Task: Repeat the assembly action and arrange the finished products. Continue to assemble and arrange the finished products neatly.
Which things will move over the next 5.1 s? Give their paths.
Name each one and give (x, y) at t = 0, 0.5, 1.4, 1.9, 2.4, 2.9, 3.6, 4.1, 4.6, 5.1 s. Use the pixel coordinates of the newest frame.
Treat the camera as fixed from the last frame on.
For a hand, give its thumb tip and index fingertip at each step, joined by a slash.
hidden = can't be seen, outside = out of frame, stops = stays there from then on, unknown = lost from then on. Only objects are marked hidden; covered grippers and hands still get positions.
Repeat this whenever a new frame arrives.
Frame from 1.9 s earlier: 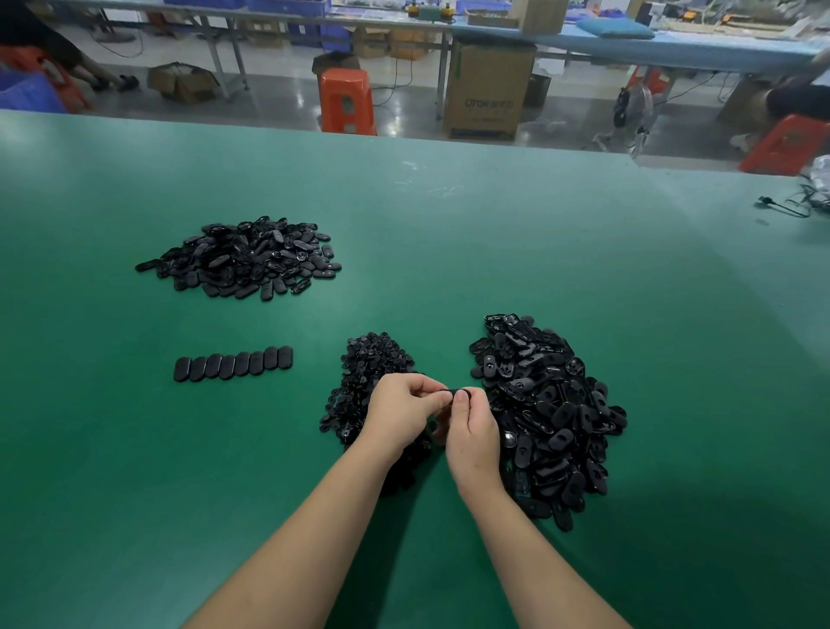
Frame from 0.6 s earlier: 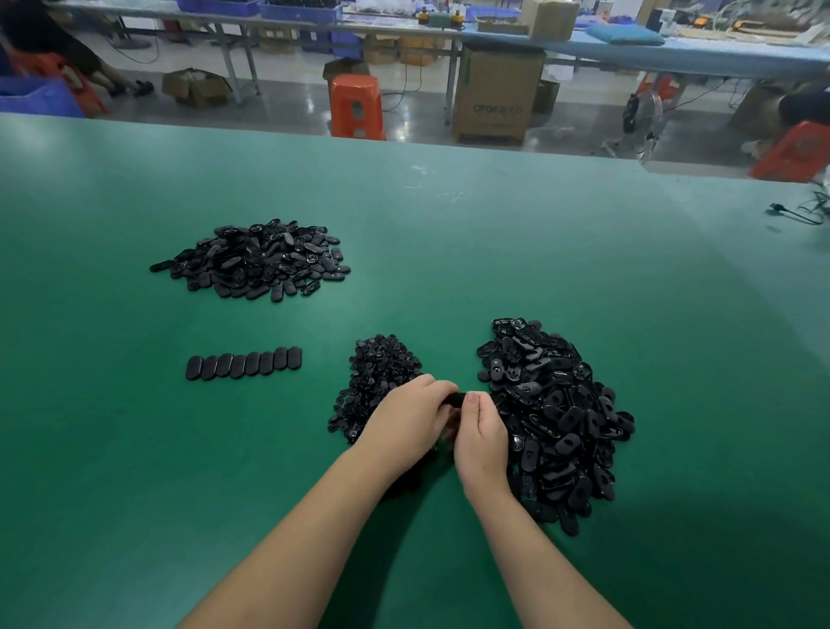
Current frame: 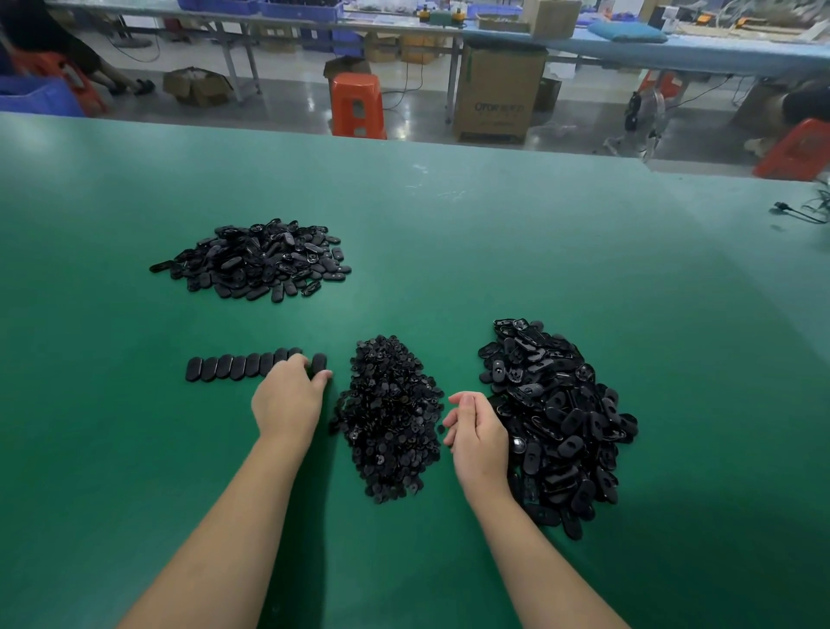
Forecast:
black oval plastic shell: hidden hidden hidden hidden (499, 423) (455, 385) (448, 403) (449, 402) (451, 402) (462, 404)
small black plastic button: hidden hidden hidden hidden hidden hidden hidden hidden (351, 389) (446, 403)
left hand: (324, 367)/(305, 371) (310, 381)/(307, 366) (313, 406)/(344, 393) (344, 399)/(347, 393) (345, 400)/(348, 403) (345, 399)/(347, 402) (343, 406)/(343, 408) (342, 408)/(351, 390) (347, 390)/(351, 386) (443, 411)/(445, 408)
right hand: (467, 396)/(447, 407) (462, 400)/(443, 413) (443, 407)/(436, 411) (490, 431)/(493, 405) (500, 422)/(494, 419) (461, 401)/(458, 397) (449, 418)/(446, 404) (450, 416)/(443, 396) (451, 412)/(449, 387) (458, 405)/(463, 409)

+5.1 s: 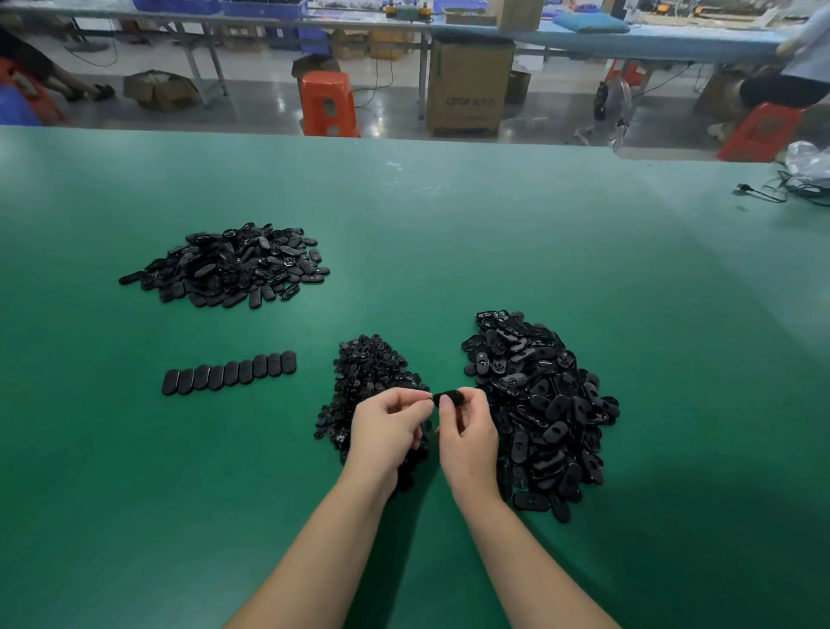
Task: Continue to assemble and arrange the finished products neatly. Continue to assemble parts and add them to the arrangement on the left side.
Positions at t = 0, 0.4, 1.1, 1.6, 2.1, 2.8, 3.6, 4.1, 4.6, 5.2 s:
black oval plastic shell: (447, 398) (445, 399) (440, 397) (441, 398) (444, 400) (448, 401) (354, 374) (304, 359) (291, 357) (288, 358)
black oval plastic piece: (170, 381) (170, 381) (170, 381) (170, 381) (170, 381) (170, 381) (170, 381) (170, 381) (158, 383) (150, 384)
black oval plastic piece: (185, 381) (185, 381) (185, 381) (185, 381) (185, 381) (185, 381) (185, 381) (185, 381) (173, 383) (166, 384)
black oval plastic piece: (201, 377) (201, 377) (201, 377) (201, 377) (201, 377) (201, 377) (201, 377) (201, 377) (189, 379) (181, 380)
black oval plastic piece: (215, 377) (215, 377) (215, 377) (215, 377) (215, 377) (215, 377) (215, 377) (215, 377) (204, 379) (196, 381)
black oval plastic piece: (231, 374) (231, 374) (231, 374) (231, 374) (231, 374) (231, 374) (231, 374) (231, 374) (219, 374) (212, 377)
black oval plastic piece: (245, 372) (245, 372) (245, 372) (245, 372) (245, 372) (245, 372) (245, 372) (245, 372) (233, 373) (227, 376)
black oval plastic piece: (259, 366) (259, 366) (259, 366) (259, 366) (259, 366) (259, 366) (259, 366) (257, 363) (247, 364) (242, 370)
left hand: (429, 406)/(431, 404) (432, 409)/(434, 405) (431, 395)/(426, 391) (438, 403)/(436, 396) (434, 400)/(437, 398) (429, 398)/(436, 402) (325, 359)/(323, 352) (308, 369)/(302, 367) (295, 384)/(283, 367) (302, 392)/(300, 383)
right hand: (443, 399)/(449, 403) (450, 402)/(445, 390) (450, 407)/(438, 395) (444, 404)/(440, 396) (445, 404)/(442, 398) (443, 403)/(445, 398) (447, 402)/(435, 398) (444, 404)/(432, 401) (443, 403)/(431, 402) (439, 404)/(426, 404)

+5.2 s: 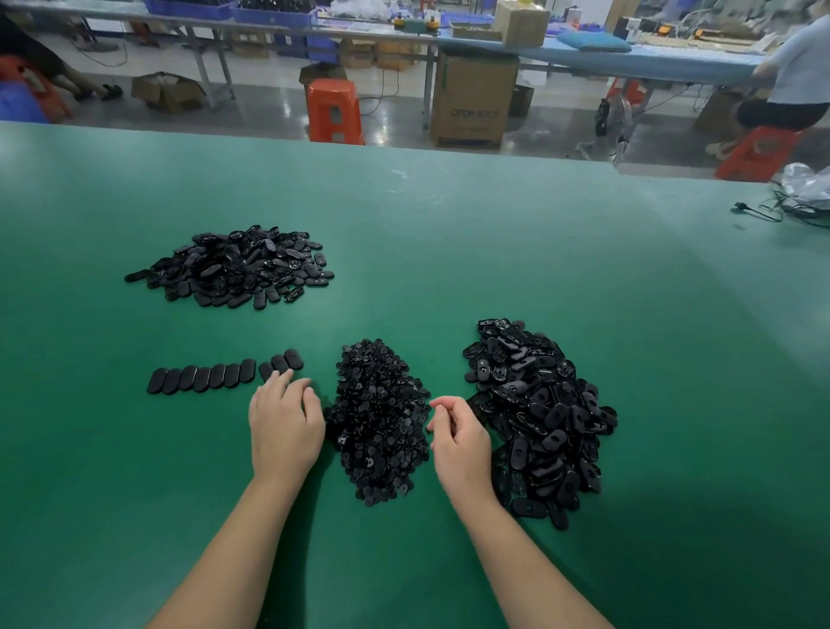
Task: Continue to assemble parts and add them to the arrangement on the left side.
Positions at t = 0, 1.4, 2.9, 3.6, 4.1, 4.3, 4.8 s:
left hand: (304, 393)/(303, 385) (320, 394)/(316, 393) (307, 401)/(327, 392) (324, 429)/(333, 395) (326, 424)/(329, 408) (326, 420)/(329, 415) (325, 411)/(319, 414)
right hand: (440, 409)/(428, 409) (441, 406)/(433, 407) (458, 406)/(451, 392) (455, 405)/(455, 404) (448, 408)/(448, 395) (444, 412)/(453, 409) (451, 405)/(456, 407)

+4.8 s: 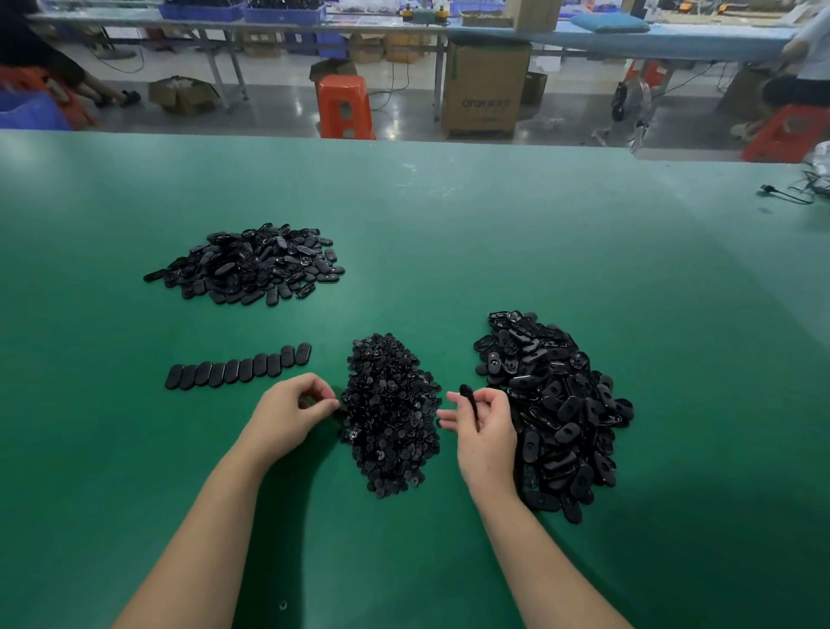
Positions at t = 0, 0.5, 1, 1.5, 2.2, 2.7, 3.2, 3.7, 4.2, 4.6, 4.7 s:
small black plastic button: (340, 405) (326, 393) (389, 378) (425, 380) (462, 397) hidden hidden hidden hidden hidden hidden
left hand: (336, 405)/(330, 408) (316, 391)/(313, 395) (383, 388)/(386, 377) (418, 387)/(421, 382) (457, 400)/(459, 400) (459, 395)/(448, 378) (459, 398)/(459, 396) (455, 399)/(459, 401) (456, 399)/(459, 404) (448, 398)/(456, 402) (449, 399)/(456, 397)
right hand: (461, 398)/(466, 399) (465, 400)/(459, 398) (460, 397)/(454, 396) (479, 399)/(473, 398) (473, 403)/(469, 396) (471, 402)/(466, 393) (465, 399)/(466, 394) stops

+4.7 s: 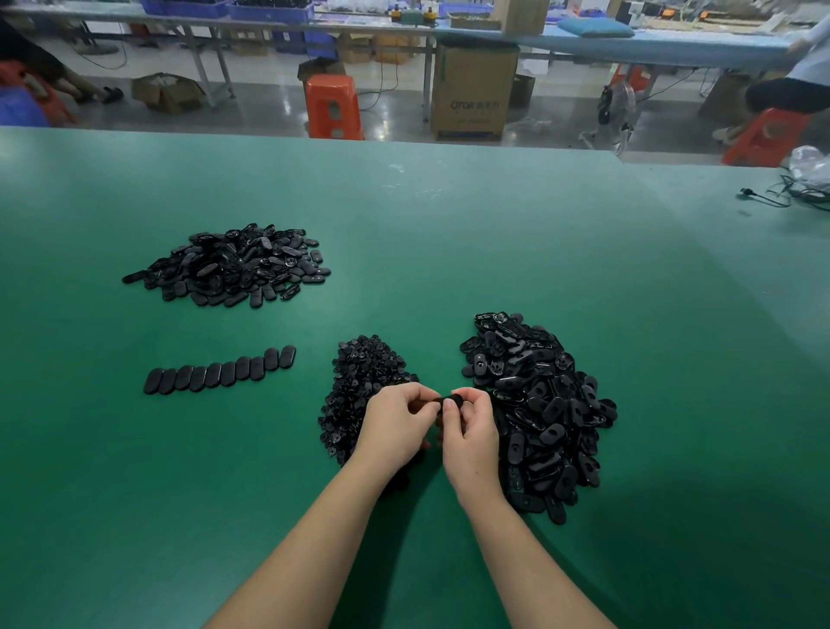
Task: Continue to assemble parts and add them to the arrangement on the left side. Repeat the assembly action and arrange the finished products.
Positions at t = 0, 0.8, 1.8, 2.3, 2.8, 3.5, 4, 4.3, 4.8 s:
black oval plastic shell: (450, 401) (273, 386) (274, 378) stops
black oval plastic shell: hidden hidden hidden hidden hidden (455, 340) (437, 395) (434, 396) (430, 399)
left hand: (434, 401)/(441, 399) (271, 389)/(271, 384) (318, 403)/(325, 400) (319, 400)/(325, 401) (319, 399)/(325, 399) (314, 398)/(325, 392) (324, 401)/(331, 398) (322, 401)/(327, 389) (330, 401)/(333, 403)
right hand: (448, 403)/(451, 398) (447, 402)/(437, 403) (464, 368)/(474, 351) (468, 365)/(490, 355) (487, 364)/(490, 359) (454, 345)/(457, 324) (443, 394)/(445, 386) (446, 398)/(436, 389) (443, 399)/(431, 393)

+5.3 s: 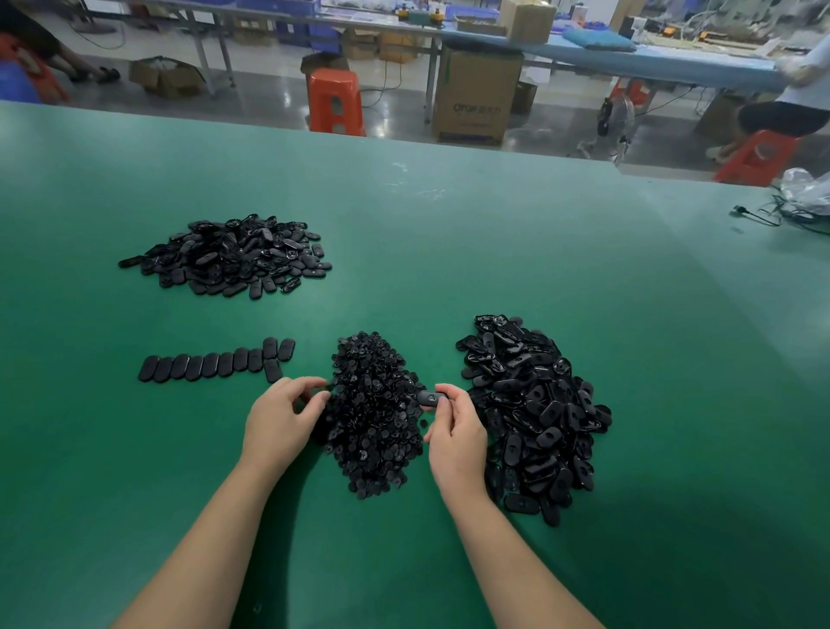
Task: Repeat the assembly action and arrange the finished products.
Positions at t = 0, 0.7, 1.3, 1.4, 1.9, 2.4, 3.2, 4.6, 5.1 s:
small black plastic button: (329, 388) (358, 372) (426, 384) (428, 386) (432, 391) hidden hidden hidden hidden
left hand: (325, 393)/(329, 386) (355, 375)/(356, 372) (421, 390)/(423, 387) (421, 390)/(424, 388) (428, 393)/(432, 392) (430, 392)/(433, 393) (434, 402)/(434, 395) (436, 403)/(434, 410) (429, 400)/(434, 409)

